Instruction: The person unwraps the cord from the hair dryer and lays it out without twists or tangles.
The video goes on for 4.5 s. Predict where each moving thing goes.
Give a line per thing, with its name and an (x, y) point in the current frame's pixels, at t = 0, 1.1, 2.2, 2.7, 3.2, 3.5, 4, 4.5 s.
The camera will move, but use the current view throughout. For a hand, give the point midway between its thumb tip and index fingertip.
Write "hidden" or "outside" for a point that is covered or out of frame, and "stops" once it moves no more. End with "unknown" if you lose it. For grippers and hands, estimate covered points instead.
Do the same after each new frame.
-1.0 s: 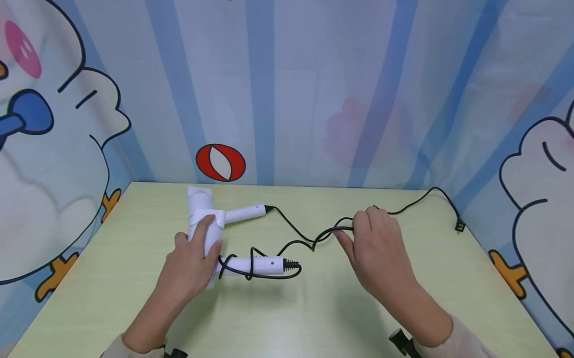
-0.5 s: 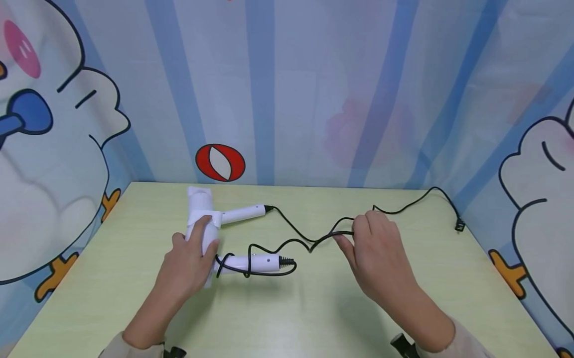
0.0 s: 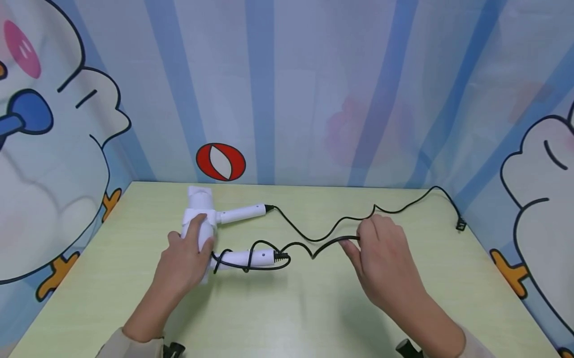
white hair dryer with black cord: (224, 260) (218, 250) (213, 243) (215, 245) (218, 247) (219, 249) (221, 253) (223, 255)
left hand: (214, 223) (205, 217) (197, 212) (200, 213) (202, 214) (204, 215) (206, 218) (208, 219)
right hand: (347, 240) (349, 253) (341, 261) (342, 258) unknown

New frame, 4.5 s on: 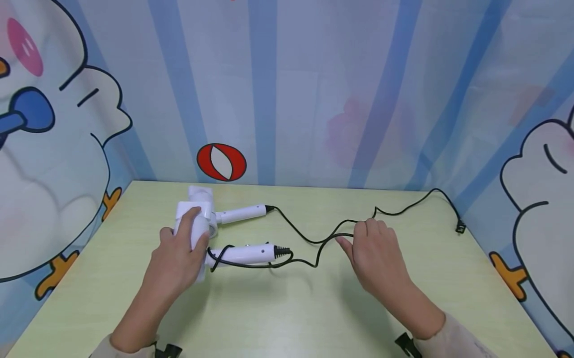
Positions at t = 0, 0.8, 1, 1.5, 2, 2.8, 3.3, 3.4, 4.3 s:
white hair dryer with black cord: (223, 256) (227, 263) (228, 266) (228, 268) (228, 272) (225, 274) (222, 276) (222, 276) (216, 272)
left hand: (209, 219) (213, 223) (214, 225) (215, 227) (216, 230) (214, 233) (212, 234) (212, 234) (205, 232)
right hand: (344, 238) (345, 234) (345, 232) (344, 230) (345, 226) (344, 223) (350, 221) (351, 221) (355, 229)

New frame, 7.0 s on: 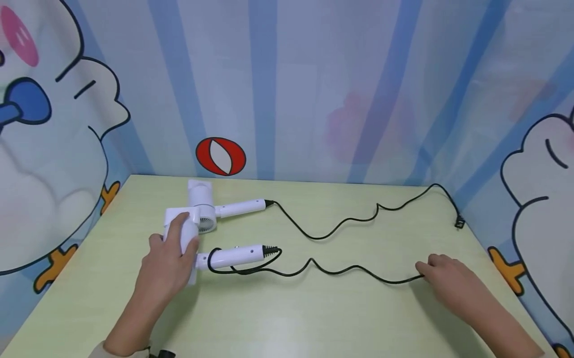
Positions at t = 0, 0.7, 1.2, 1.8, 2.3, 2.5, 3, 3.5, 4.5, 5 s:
white hair dryer with black cord: (212, 261) (214, 262) (220, 265) (224, 267) stops
left hand: (198, 222) (201, 223) (208, 225) stops
right hand: (411, 269) (431, 278) (385, 250) (357, 251) (328, 254) (324, 259) (321, 264) (322, 256) (329, 248) (334, 237)

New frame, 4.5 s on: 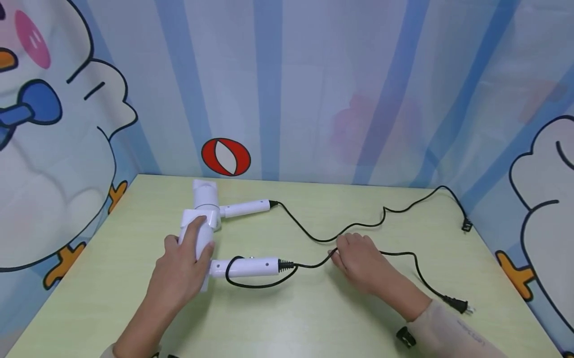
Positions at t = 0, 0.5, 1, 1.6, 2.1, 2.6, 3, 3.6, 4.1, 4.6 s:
white hair dryer with black cord: (225, 268) (226, 270) (226, 272) (227, 274) (225, 271) (222, 266) (216, 259) (210, 256) (198, 259) (188, 262)
left hand: (214, 226) (216, 228) (216, 230) (218, 232) (215, 229) (211, 225) (204, 221) (198, 219) (189, 221) (183, 224)
right hand: (333, 250) (339, 239) (339, 232) (343, 228) (344, 231) (345, 242) (343, 252) (342, 260) (343, 269) (343, 274)

